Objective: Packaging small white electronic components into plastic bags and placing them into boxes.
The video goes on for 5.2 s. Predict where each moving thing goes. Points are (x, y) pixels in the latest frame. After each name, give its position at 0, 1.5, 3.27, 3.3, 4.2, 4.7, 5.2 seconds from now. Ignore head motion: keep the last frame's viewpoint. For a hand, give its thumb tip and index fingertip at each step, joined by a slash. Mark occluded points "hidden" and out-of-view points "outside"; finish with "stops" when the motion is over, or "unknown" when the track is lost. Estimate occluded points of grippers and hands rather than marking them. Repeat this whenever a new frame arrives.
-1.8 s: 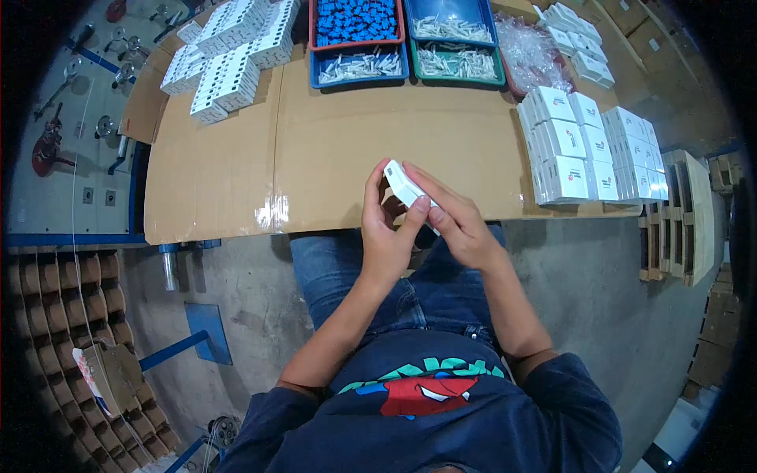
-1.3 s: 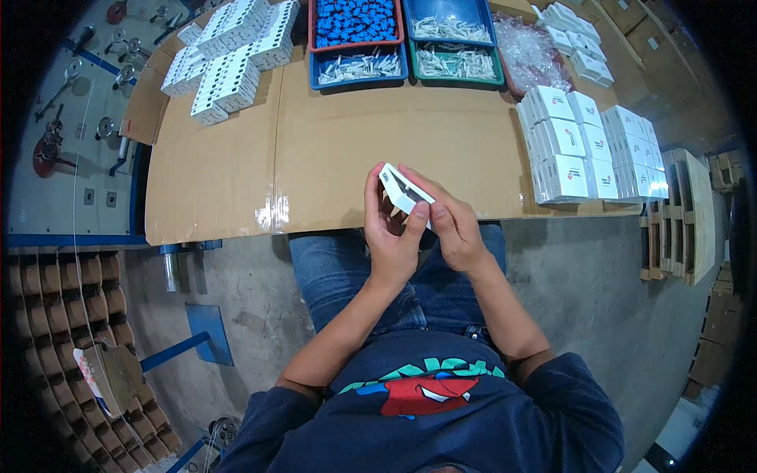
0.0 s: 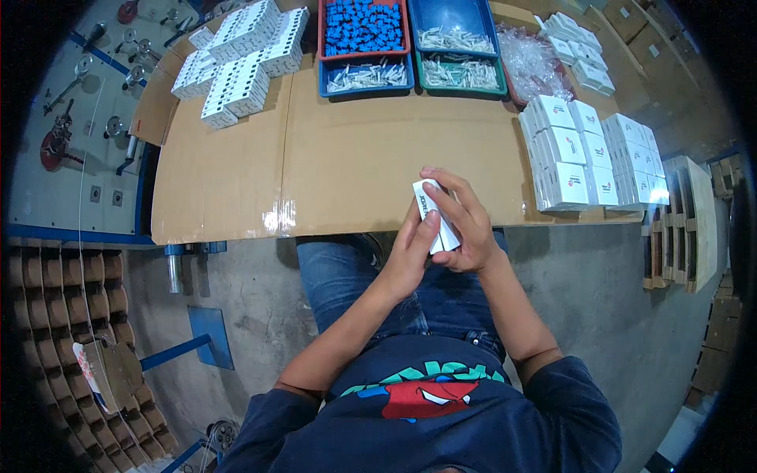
white square plastic box base: (431, 216) (411, 209) (418, 210) (420, 207) (431, 217) (423, 208) (393, 182)
white square plastic cover: (446, 222) (426, 198) (432, 202) (434, 199) (446, 210) (478, 174) (438, 178)
left hand: (432, 209)/(436, 184) (437, 213)/(412, 176) (389, 174)/(423, 170) (395, 177)/(429, 175) (421, 198)/(447, 192) (403, 194)/(423, 176) (403, 203)/(364, 171)
right hand: (427, 262)/(425, 184) (432, 224)/(423, 184) (432, 240)/(427, 179) (432, 239)/(427, 178) (468, 241)/(432, 188) (499, 185)/(479, 141) (445, 200)/(456, 182)

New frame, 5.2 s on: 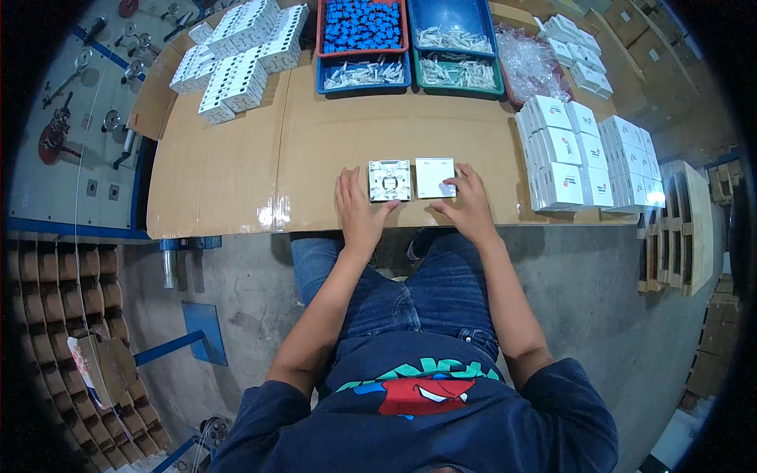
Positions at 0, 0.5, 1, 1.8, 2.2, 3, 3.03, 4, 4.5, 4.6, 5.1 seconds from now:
small clear plastic bag: hidden hidden hidden hidden (516, 56) (508, 104) (499, 119) (443, 179) (435, 208) (435, 207) (420, 210)
left hand: (398, 202)/(360, 169) (404, 196)/(366, 163) (409, 201)/(364, 165) (405, 203)/(364, 168) (404, 205)/(365, 171) (468, 132)/(461, 127) (480, 129)/(472, 124) (410, 186)/(405, 185) (430, 203)/(429, 203) (429, 202)/(427, 203) (411, 201)/(405, 197)
right hand: (440, 199)/(452, 181) (448, 194)/(456, 182) (469, 177)/(475, 166) (528, 77)/(522, 73) (517, 64)/(515, 55) (520, 99)/(522, 95) (515, 112)/(517, 108) (456, 191)/(451, 190) (442, 206)/(439, 202) (443, 204)/(440, 200) (432, 221)/(431, 214)

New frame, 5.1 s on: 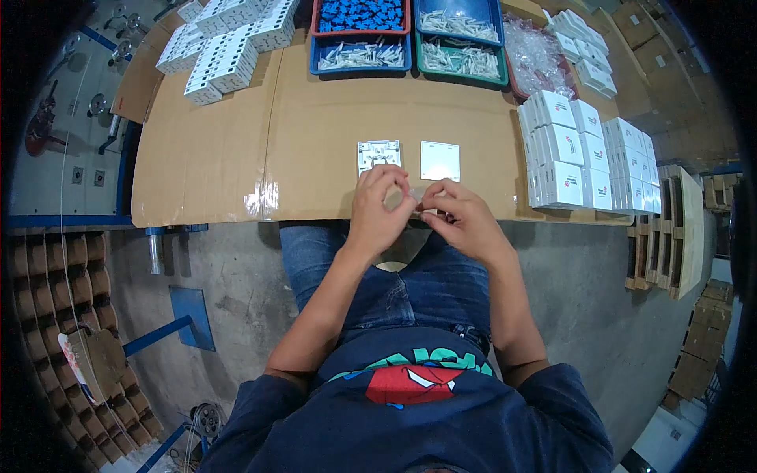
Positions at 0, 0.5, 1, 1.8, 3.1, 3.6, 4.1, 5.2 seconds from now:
small clear plastic bag: (415, 203) (418, 205) (412, 206) (412, 213) (400, 205) (394, 206) (391, 204) (398, 189)
small white plastic part: hidden hidden hidden hidden hidden hidden (460, 69) (417, 180)
left hand: (406, 194)/(400, 188) (417, 209)/(420, 196) (415, 203)/(419, 196) (417, 211)/(424, 207) (410, 213)/(404, 192) (407, 216)/(401, 194) (406, 211)/(398, 191) (412, 196)/(399, 169)
right hand: (428, 215)/(427, 209) (433, 206)/(430, 199) (427, 211)/(429, 203) (429, 215)/(429, 207) (464, 121)/(465, 118) (464, 71)/(465, 71) (464, 70)/(468, 70) (426, 181)/(426, 174)

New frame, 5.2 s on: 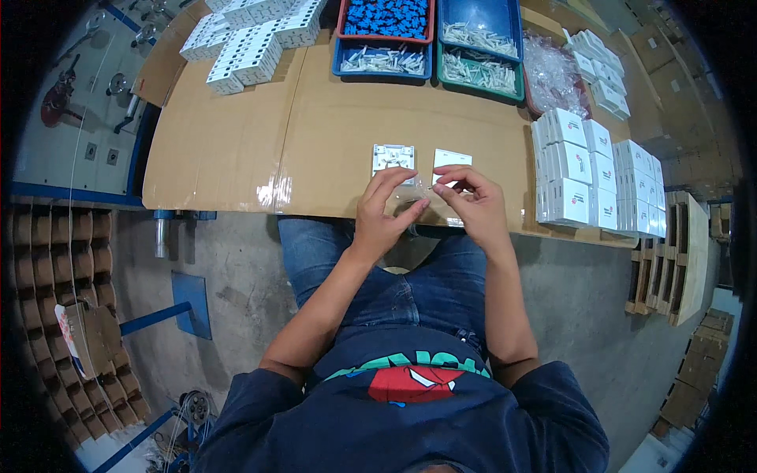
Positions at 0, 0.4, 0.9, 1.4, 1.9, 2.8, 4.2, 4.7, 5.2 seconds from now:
small clear plastic bag: (410, 193) (411, 200) (374, 188) (357, 173) (360, 179) (365, 175) (344, 164) stops
small white plastic part: (429, 186) (417, 200) hidden hidden hidden hidden hidden hidden hidden
small white plastic part: hidden hidden hidden hidden (397, 58) (384, 158) hidden hidden hidden
left hand: (423, 201)/(412, 174) (422, 212)/(416, 184) (392, 190)/(379, 169) (367, 173)/(352, 161) (371, 177)/(355, 165) (377, 176)/(360, 162) (350, 164)/(338, 153) (354, 164)/(342, 153) (358, 164)/(344, 152)
right hand: (438, 188)/(439, 181) (432, 198)/(423, 198) (439, 177)/(431, 177) (420, 85)/(420, 82) (401, 61)/(402, 60) (390, 156)/(391, 152) (476, 44)/(471, 43) (472, 40)/(476, 39) (482, 37)/(487, 41)

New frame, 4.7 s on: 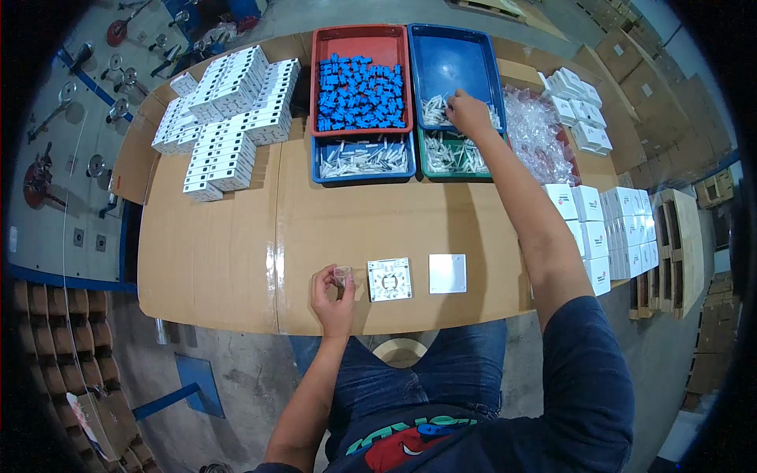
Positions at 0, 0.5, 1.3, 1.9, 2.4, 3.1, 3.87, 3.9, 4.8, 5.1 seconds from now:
small clear plastic bag: (343, 278) (344, 277) (365, 291) (339, 279) (349, 282) (351, 284) (361, 282) stops
small white plastic part: hidden (462, 104) (402, 258) hidden hidden hidden hidden hidden hidden hidden
small white plastic part: hidden hidden hidden hidden (475, 157) (499, 141) (377, 258) (375, 261) hidden hidden
left hand: (348, 277)/(335, 267) (352, 276)/(337, 267) (379, 288)/(361, 274) (353, 277)/(339, 268) (358, 277)/(344, 268) (365, 278)/(349, 268) (374, 280)/(356, 266) (374, 281)/(356, 266) (374, 284)/(357, 273) (376, 286)/(358, 275)
right hand: (449, 111)/(452, 108) (458, 105)/(464, 107) (410, 260)/(408, 255) (418, 254)/(416, 252) (477, 159)/(477, 156) (500, 142)/(501, 137) (384, 254)/(386, 253) (381, 257)/(383, 254) (371, 165)/(370, 159) (366, 159)/(364, 152)

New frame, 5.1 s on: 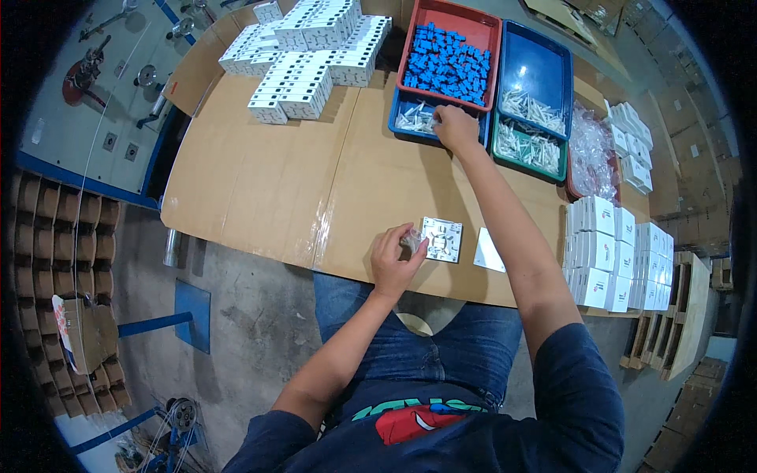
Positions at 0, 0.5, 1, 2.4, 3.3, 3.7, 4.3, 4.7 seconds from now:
small clear plastic bag: (412, 240) (411, 240) (428, 242) (528, 316) (512, 305) (504, 279) (499, 268) (497, 274)
small white plastic part: hidden (453, 110) (460, 225) hidden hidden hidden hidden hidden
left hand: (425, 242)/(411, 226) (424, 239)/(409, 224) (439, 245)/(426, 224) (506, 333)/(511, 311) (490, 317)/(492, 305) (487, 304)/(486, 293) (487, 281)/(484, 273) (479, 280)/(476, 267)
right hand: (439, 125)/(438, 117) (455, 113)/(455, 110) (469, 225)/(469, 218) (552, 335)/(551, 311) (516, 324)/(519, 306) (506, 303)/(505, 286) (492, 291)/(498, 274) (488, 293)/(491, 278)

